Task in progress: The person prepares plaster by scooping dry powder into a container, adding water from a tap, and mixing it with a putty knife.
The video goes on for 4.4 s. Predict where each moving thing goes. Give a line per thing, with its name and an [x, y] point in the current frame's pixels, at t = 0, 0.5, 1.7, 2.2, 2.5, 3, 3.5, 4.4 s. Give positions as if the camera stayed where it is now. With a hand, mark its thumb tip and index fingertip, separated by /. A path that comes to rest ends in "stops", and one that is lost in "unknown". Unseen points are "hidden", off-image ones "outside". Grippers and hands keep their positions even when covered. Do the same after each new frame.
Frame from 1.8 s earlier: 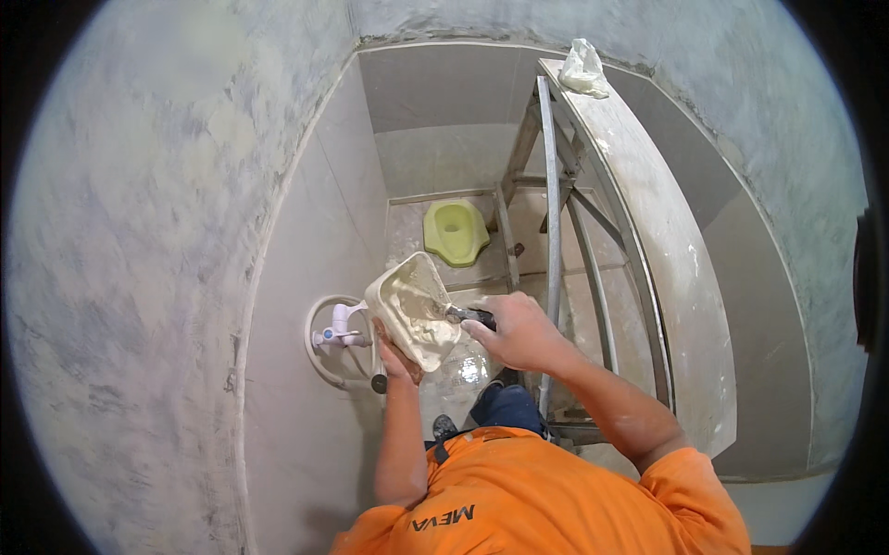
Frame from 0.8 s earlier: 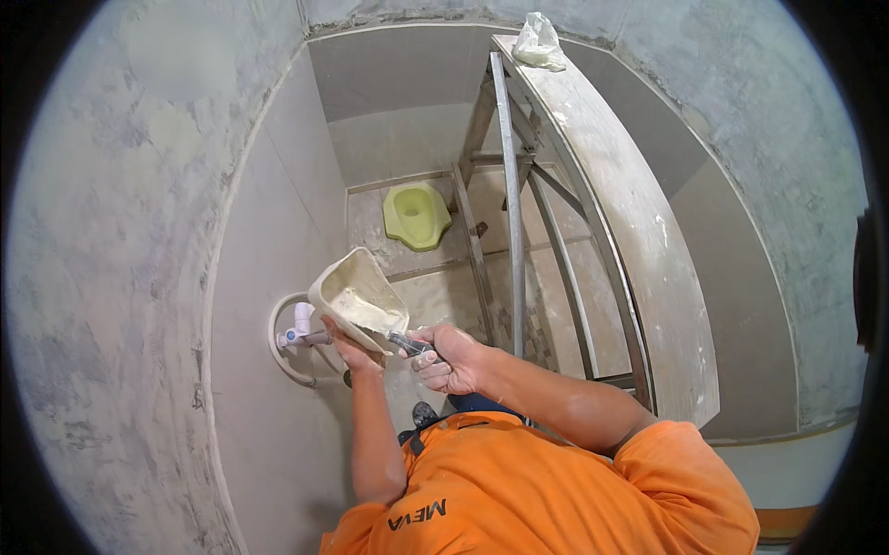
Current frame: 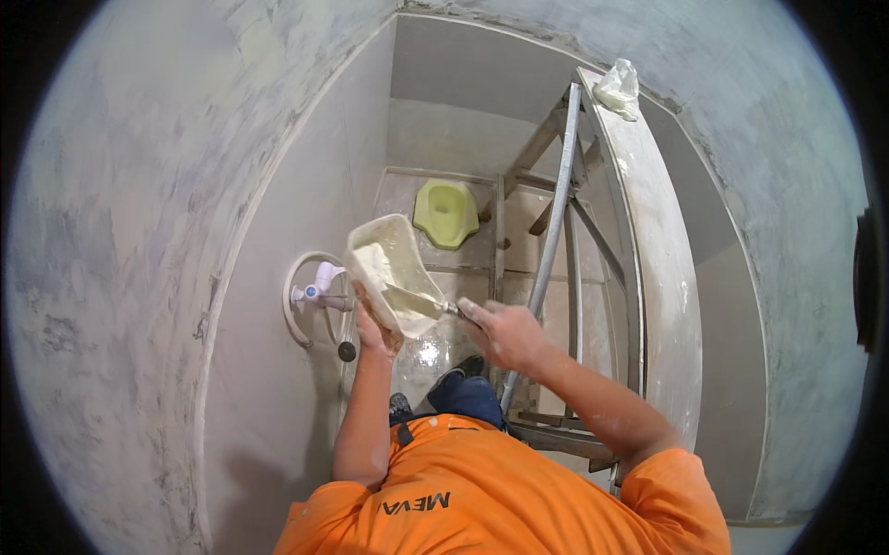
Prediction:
cream plastic container: [394, 275] [395, 277] [408, 278] [402, 276] [401, 275] [410, 271] [417, 276] [423, 283]
putty knife: [442, 305] [422, 336] [447, 344] [435, 336] [432, 332] [440, 319] [453, 288] [454, 276]
left hand: [353, 284]/[381, 267] [356, 282]/[381, 268] [365, 281]/[390, 267] [358, 277]/[386, 262] [355, 277]/[385, 262] [366, 276]/[397, 261] [374, 278]/[401, 264] [378, 278]/[409, 268]
right hand: [468, 325]/[467, 305] [446, 341]/[438, 357] [457, 348]/[453, 365] [452, 346]/[442, 358] [449, 343]/[444, 359] [456, 325]/[452, 351] [466, 301]/[468, 311] [483, 307]/[471, 284]

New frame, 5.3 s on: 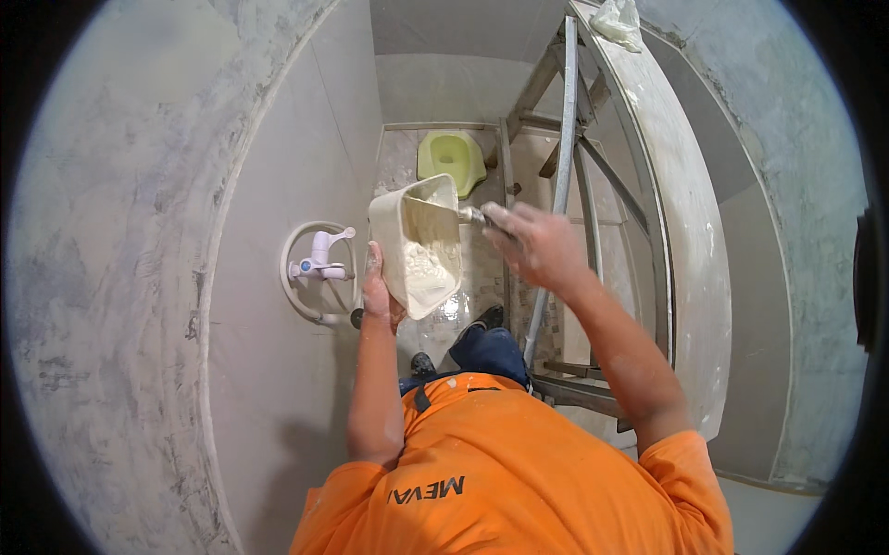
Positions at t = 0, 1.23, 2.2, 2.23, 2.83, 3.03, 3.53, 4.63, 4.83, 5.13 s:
cream plastic container: [417, 246] [393, 235] [425, 249] [425, 251] [418, 252] [412, 252] [406, 251] [411, 251] [414, 259] [393, 263]
putty knife: [464, 215] [431, 288] [447, 234] [448, 231] [451, 231] [454, 279] [440, 277] [464, 218] [454, 247] [427, 243]
left hand: [369, 244]/[400, 230] [349, 248]/[377, 228] [370, 255]/[407, 238] [370, 256]/[406, 239] [369, 254]/[404, 241] [369, 255]/[398, 240] [361, 253]/[388, 240] [362, 247]/[394, 233] [363, 252]/[394, 239] [338, 269]/[371, 244]
right hand: [495, 239]/[491, 217] [448, 288]/[445, 304] [486, 261]/[476, 232] [484, 257]/[473, 230] [488, 260]/[471, 233] [488, 297]/[471, 273] [474, 294]/[459, 271] [513, 246]/[499, 223] [502, 265]/[484, 242] [476, 268]/[452, 243]

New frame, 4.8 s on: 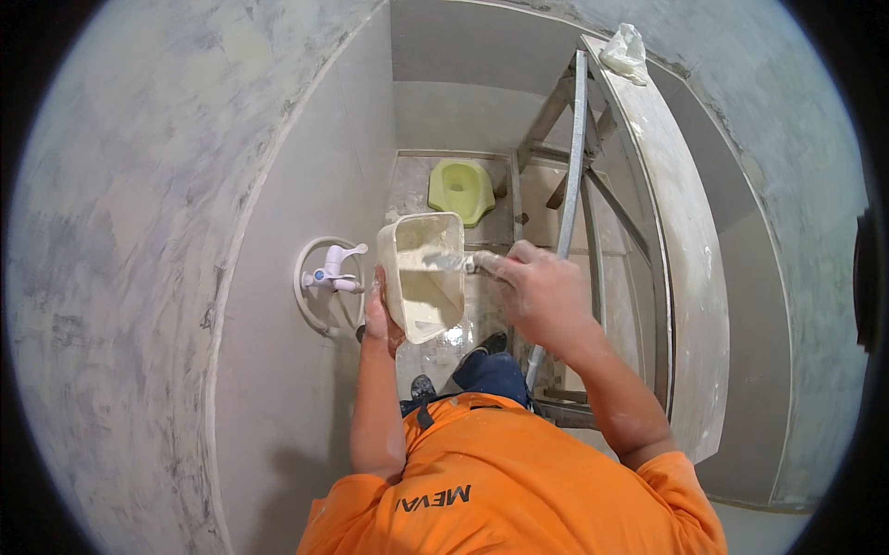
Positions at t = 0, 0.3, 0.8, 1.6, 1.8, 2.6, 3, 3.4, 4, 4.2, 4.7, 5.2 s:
cream plastic container: [422, 276] [402, 278] [389, 262] [401, 246] [404, 245] [558, 257] [589, 308] [547, 315] [393, 329] [379, 318] [380, 317] [384, 312]
putty knife: [461, 262] [436, 257] [442, 264] [437, 307] [442, 296] [622, 280] [642, 346] [591, 375] [412, 336] [393, 306] [371, 304] [379, 311]
left hand: [374, 267]/[404, 256] [350, 280]/[382, 259] [342, 269]/[368, 247] [358, 250]/[383, 237] [362, 257]/[390, 242] [515, 238]/[551, 240] [555, 279]/[587, 289] [513, 296]/[545, 306] [377, 336]/[399, 326] [365, 327]/[385, 315] [364, 320]/[383, 309] [369, 319]/[388, 310]
right hand: [505, 281]/[489, 259] [481, 283]/[460, 258] [469, 292]/[472, 273] [456, 312]/[454, 330] [463, 302]/[458, 319] [627, 314]/[637, 296] [633, 384]/[650, 366] [594, 411]/[610, 389] [417, 337]/[424, 326] [397, 320]/[384, 306] [388, 304]/[360, 283] [388, 311]/[367, 293]

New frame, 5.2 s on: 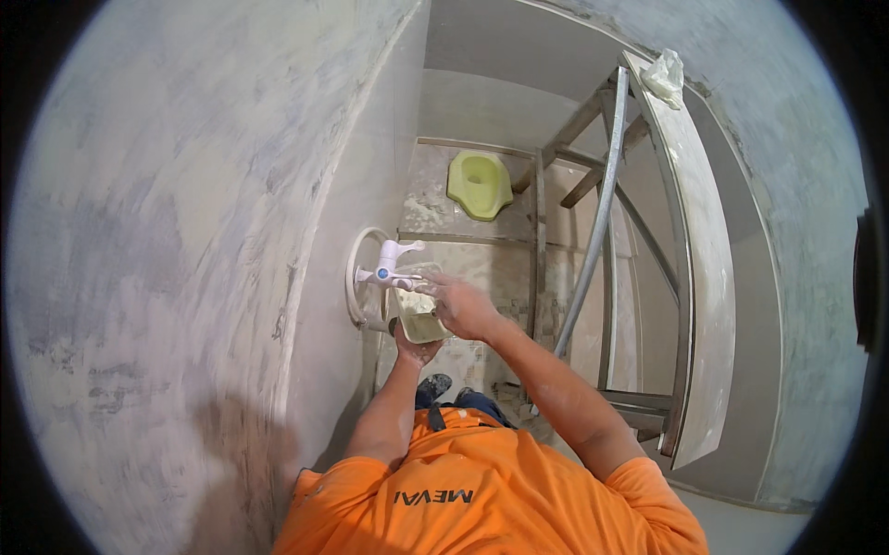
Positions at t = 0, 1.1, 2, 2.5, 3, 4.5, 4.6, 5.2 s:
cream plastic container: [421, 305] [429, 306] [630, 348] [710, 469] [699, 520] [748, 453] [746, 446] [733, 426]
putty knife: [433, 308] [445, 329] [667, 401] [718, 503] [707, 544] [753, 476] [741, 472] [736, 434]
left hand: [405, 312]/[424, 303] [408, 311]/[431, 302] [618, 328]/[638, 341] [715, 440]/[718, 459] [714, 494]/[705, 509] [756, 432]/[754, 444] [753, 426]/[751, 437] [735, 408]/[735, 420]
right hand: [444, 309]/[421, 289] [449, 336]/[438, 308] [655, 424]/[666, 413] [709, 520]/[711, 514] outside/[701, 554] [749, 484]/[745, 488] [738, 480]/[733, 485] [735, 439]/[731, 439]

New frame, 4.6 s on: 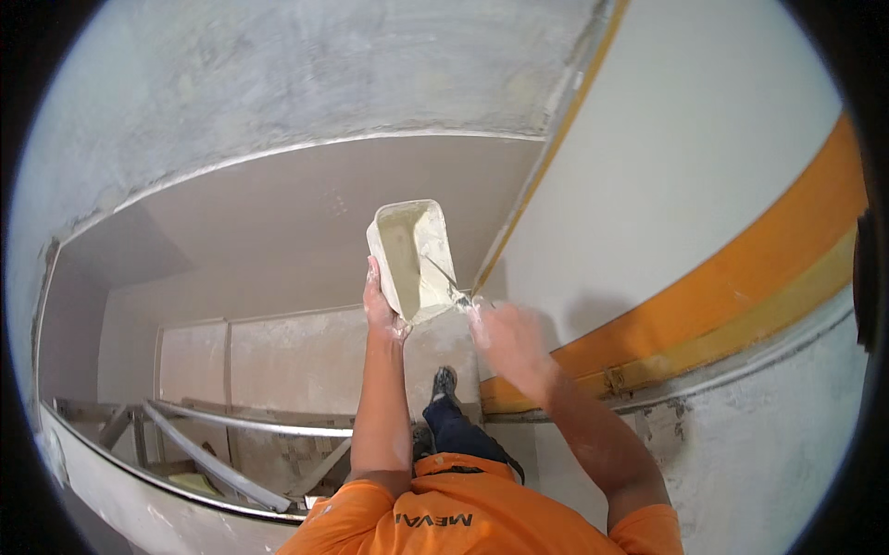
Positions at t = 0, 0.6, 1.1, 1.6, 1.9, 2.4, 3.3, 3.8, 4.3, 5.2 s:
cream plastic container: [413, 261] [379, 277] [370, 237] [352, 246] [346, 231] [309, 210] [292, 238] [272, 266] [265, 260] [317, 202]
putty knife: [460, 297] [391, 278] [386, 225] [370, 232] [360, 197] [324, 220] [376, 216] [348, 223] [337, 218] [339, 184]
left hand: [371, 260]/[399, 246] [346, 284]/[370, 269] [338, 246]/[362, 234] [324, 254]/[349, 245] [313, 229]/[341, 224] [283, 218]/[306, 211] [269, 255]/[286, 242] [250, 283]/[266, 267] [244, 277]/[260, 262] [288, 196]/[311, 196]
right hand: [473, 313]/[484, 310] [400, 279]/[397, 291] [405, 243]/[396, 232] [390, 247]/[385, 243] [376, 212]/[374, 205] [339, 233]/[342, 223] [384, 228]/[386, 225] [357, 231]/[358, 226] [345, 224]/[350, 220] [355, 201]/[353, 183]

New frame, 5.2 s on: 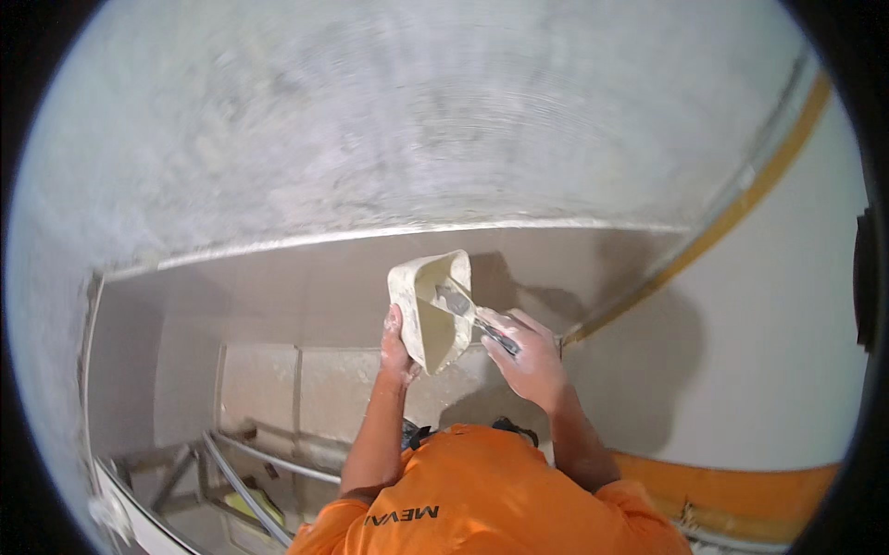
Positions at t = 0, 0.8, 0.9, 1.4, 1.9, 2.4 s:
cream plastic container: [431, 308] [540, 269] [549, 261] [525, 260] [529, 255] [546, 260]
putty knife: [472, 316] [630, 237] [670, 196] [594, 224] [669, 145] [659, 205]
left hand: [393, 301]/[420, 292] [498, 266]/[529, 263] [504, 262]/[533, 258] [486, 267]/[512, 259] [494, 258]/[520, 248] [507, 254]/[535, 249]
right hand: [495, 346]/[491, 317] [644, 274]/[628, 260] [667, 233]/[663, 211] [580, 264]/[598, 231] [665, 168]/[654, 182] [665, 214]/[646, 238]

